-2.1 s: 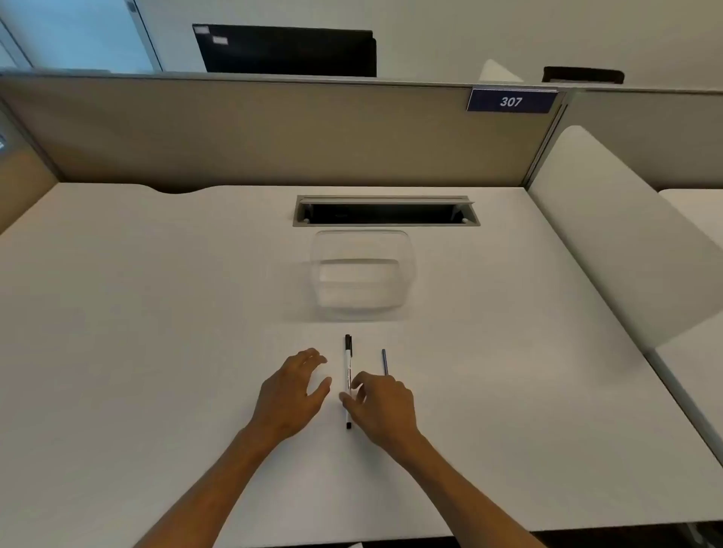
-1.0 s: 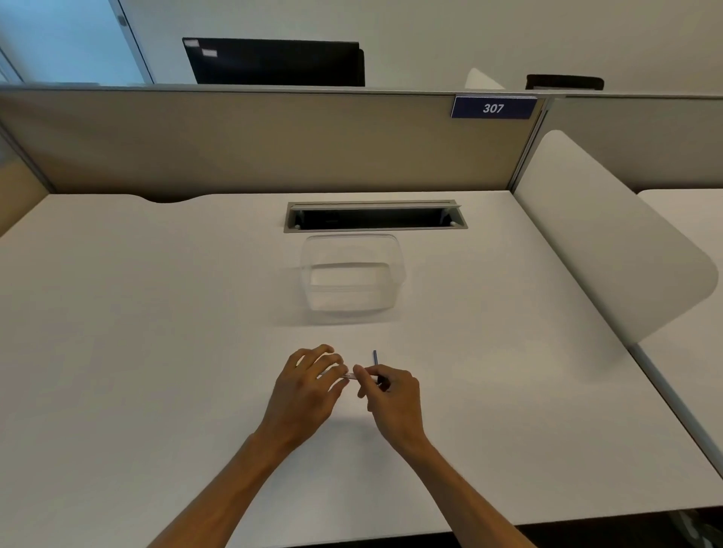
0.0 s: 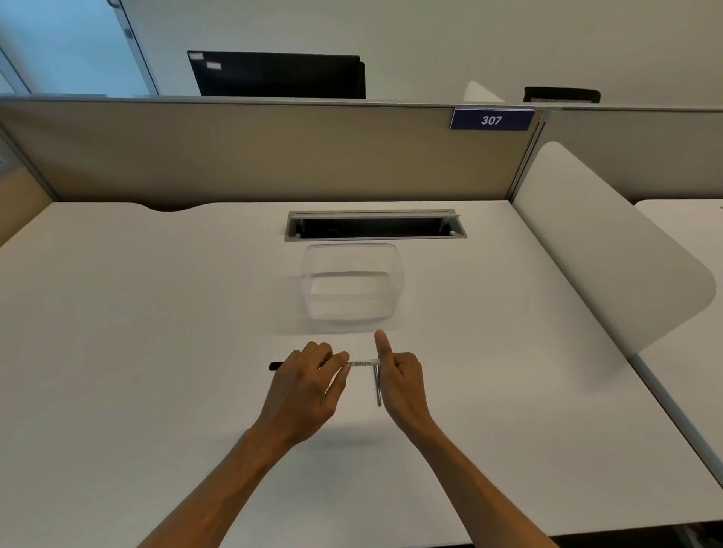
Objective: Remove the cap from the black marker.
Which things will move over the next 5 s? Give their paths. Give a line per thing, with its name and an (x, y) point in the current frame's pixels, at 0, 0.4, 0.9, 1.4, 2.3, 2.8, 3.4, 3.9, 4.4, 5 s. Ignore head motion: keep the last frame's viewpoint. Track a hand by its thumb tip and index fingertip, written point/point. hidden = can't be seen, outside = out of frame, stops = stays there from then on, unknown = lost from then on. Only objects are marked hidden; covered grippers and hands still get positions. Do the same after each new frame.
white marker with black cap: (328, 365) (324, 366) (334, 352) (337, 339) (337, 333) (329, 324) (336, 332) (327, 325) (320, 322) (321, 325)
left hand: (346, 367)/(344, 358) (352, 366)/(346, 359) (358, 348)/(357, 362) (361, 339)/(355, 339) (360, 327)/(356, 347) (359, 336)/(353, 326) (355, 328)/(352, 348) (353, 323)/(352, 325) (350, 318)/(351, 319) (352, 333)/(350, 321)
right hand: (378, 336)/(389, 379) (374, 333)/(390, 375) (377, 320)/(393, 368) (389, 308)/(391, 356) (386, 294)/(394, 337) (388, 300)/(390, 345) (391, 296)/(392, 333) (388, 305)/(389, 342) (381, 320)/(381, 319) (385, 316)/(377, 333)

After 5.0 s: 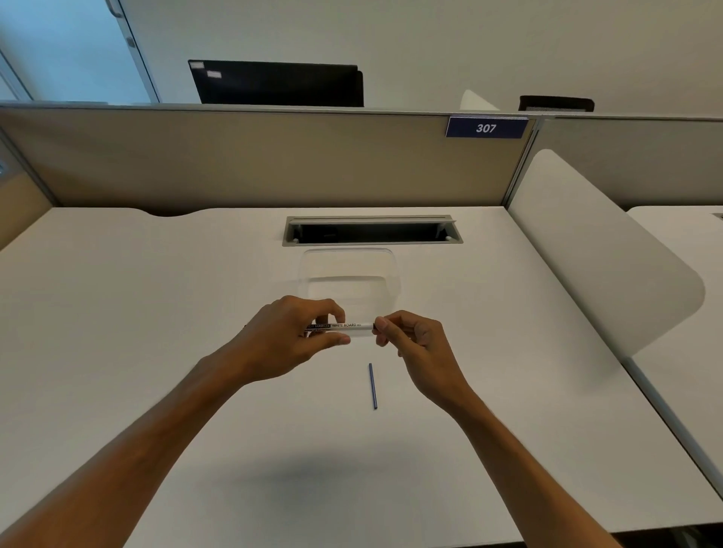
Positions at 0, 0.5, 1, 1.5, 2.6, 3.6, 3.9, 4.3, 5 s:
white marker with black cap: (316, 328) (315, 324) (313, 322) (314, 327) (312, 324) (303, 321) (308, 323) (313, 314) (312, 305)
short black marker end plug: (376, 328) (379, 325) (378, 327) (377, 328) (376, 325) (363, 322) (370, 323) hidden hidden
left hand: (347, 335)/(345, 324) (345, 327)/(348, 317) (340, 325)/(344, 316) (341, 330)/(343, 325) (340, 328)/(343, 320) (331, 322)/(333, 320) (336, 326)/(339, 323) (342, 319)/(346, 314) (345, 304)/(354, 299)
right hand: (379, 319)/(371, 335) (383, 313)/(374, 332) (377, 324)/(373, 327) (382, 313)/(372, 335) (377, 308)/(373, 345) (365, 317)/(363, 322) (371, 302)/(365, 345) (367, 291)/(374, 337) (366, 281)/(375, 323)

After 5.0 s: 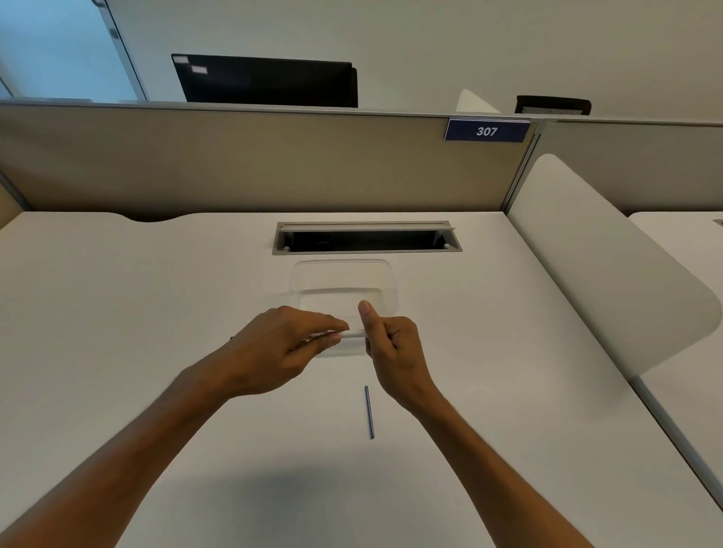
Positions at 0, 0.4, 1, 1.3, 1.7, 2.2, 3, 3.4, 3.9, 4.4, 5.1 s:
white marker with black cap: (303, 337) (307, 322) (306, 326) (304, 320) (299, 318) (292, 319) (295, 320) (291, 321) (288, 321) (282, 323) (281, 323)
left hand: (339, 337)/(349, 328) (354, 334)/(357, 318) (357, 329)/(374, 312) (355, 331)/(367, 317) (358, 327)/(371, 311) (349, 325)/(364, 306) (339, 327)/(340, 314) (338, 327)/(337, 321) (334, 332)/(336, 320) (328, 333)/(331, 320) (326, 333)/(332, 318)
right hand: (363, 308)/(373, 356) (371, 295)/(378, 343) (369, 297)/(381, 342) (366, 300)/(375, 347) (369, 296)/(370, 344) (369, 294)/(373, 341) (378, 296)/(377, 329) (378, 307)/(376, 325) (371, 317)/(374, 315) (375, 316)/(370, 326) (379, 320)/(377, 328)

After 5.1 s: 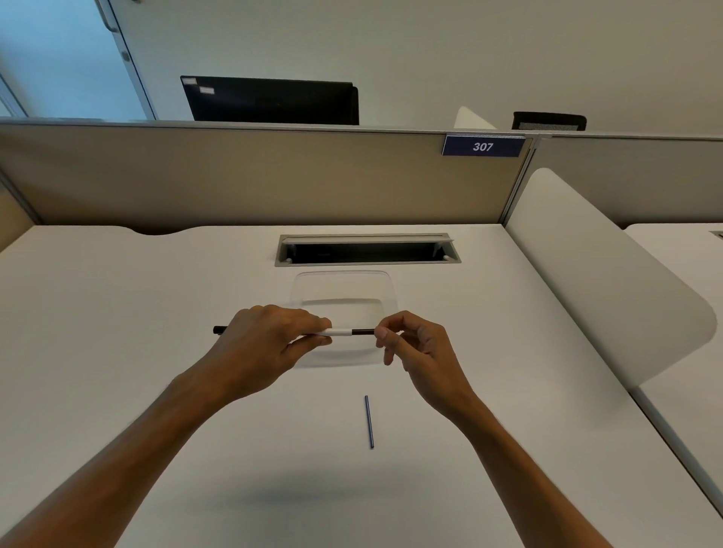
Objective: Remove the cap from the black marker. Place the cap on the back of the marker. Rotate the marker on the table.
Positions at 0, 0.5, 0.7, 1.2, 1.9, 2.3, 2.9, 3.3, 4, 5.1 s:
white marker with black cap: (282, 331) (275, 337) (272, 340) (261, 352) (252, 361) (256, 360) (276, 369) (309, 381) (328, 372) (330, 383)
short black marker end plug: (365, 331) (367, 341) (365, 357) (337, 409) (338, 413) stops
left hand: (325, 340)/(332, 327) (317, 343)/(321, 334) (314, 343)/(319, 333) (302, 355)/(310, 342) (292, 363)/(302, 351) (297, 361)/(306, 350) (313, 362)/(316, 354) (328, 352)/(336, 348) (312, 355)/(315, 355) (273, 434)/(260, 388)
right hand: (377, 328)/(375, 336) (380, 348)/(380, 342) (370, 370)/(372, 364) (339, 410)/(341, 409) (333, 420)/(342, 422) (337, 419)/(346, 420) (339, 394)/(342, 383) (319, 379)/(308, 368) (343, 382)/(343, 384) (319, 386)/(323, 384)

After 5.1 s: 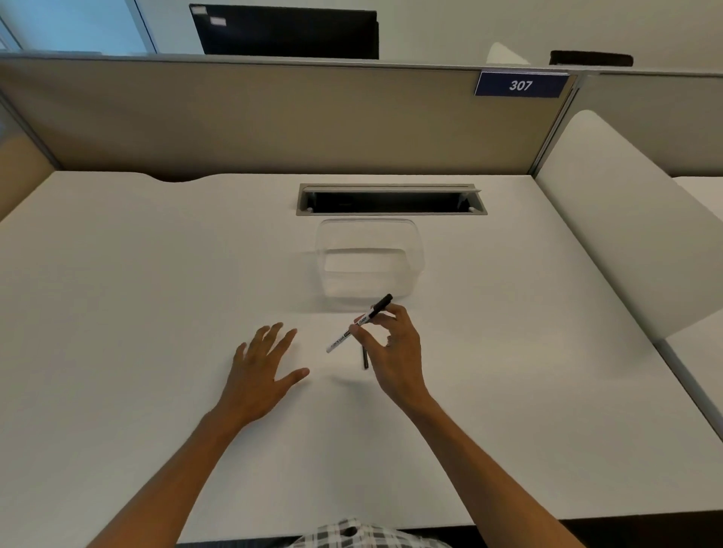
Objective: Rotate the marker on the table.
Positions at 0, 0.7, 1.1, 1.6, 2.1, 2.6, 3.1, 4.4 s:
white marker with black cap: (360, 323) (348, 320) (339, 344) (350, 320) (343, 323) (338, 345) (348, 341) (382, 296)
left hand: (306, 368)/(290, 329) (297, 372)/(282, 337) stops
right hand: (351, 325)/(354, 324) (341, 326)/(349, 324) (336, 353)/(341, 350) (343, 327)/(350, 325) (338, 328)/(345, 325) (335, 348)/(341, 344) (339, 352)/(344, 348) (369, 306)/(371, 308)

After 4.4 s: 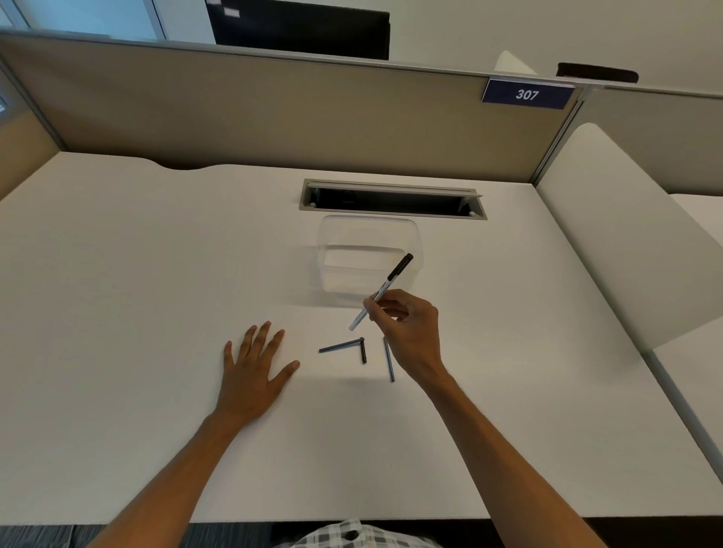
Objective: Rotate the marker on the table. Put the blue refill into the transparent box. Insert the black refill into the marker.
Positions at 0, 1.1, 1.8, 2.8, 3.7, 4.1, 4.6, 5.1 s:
white marker with black cap: (381, 292) (337, 341) (300, 332) (302, 322) (308, 330) (313, 341) (312, 346) (311, 347)
thin blue refill: (340, 346) (340, 346) (340, 346) (365, 257) hidden hidden hidden hidden
thin dark blue refill: (389, 360) (389, 360) (389, 360) (389, 360) (389, 360) (389, 358) (390, 341) (387, 342)
left hand: (293, 361)/(279, 332) (335, 346)/(334, 333) (303, 335)/(300, 331) (305, 323)/(302, 324) (310, 331)/(307, 332) (314, 343)/(310, 344) (313, 348)/(309, 348) (312, 349)/(309, 347)
right hand: (368, 301)/(369, 303) (362, 333)/(359, 336) (348, 350)/(345, 336) (368, 258)/(369, 257) (394, 321)/(396, 316) (386, 359)/(396, 360) (398, 348)/(396, 350) (398, 346)/(392, 343)

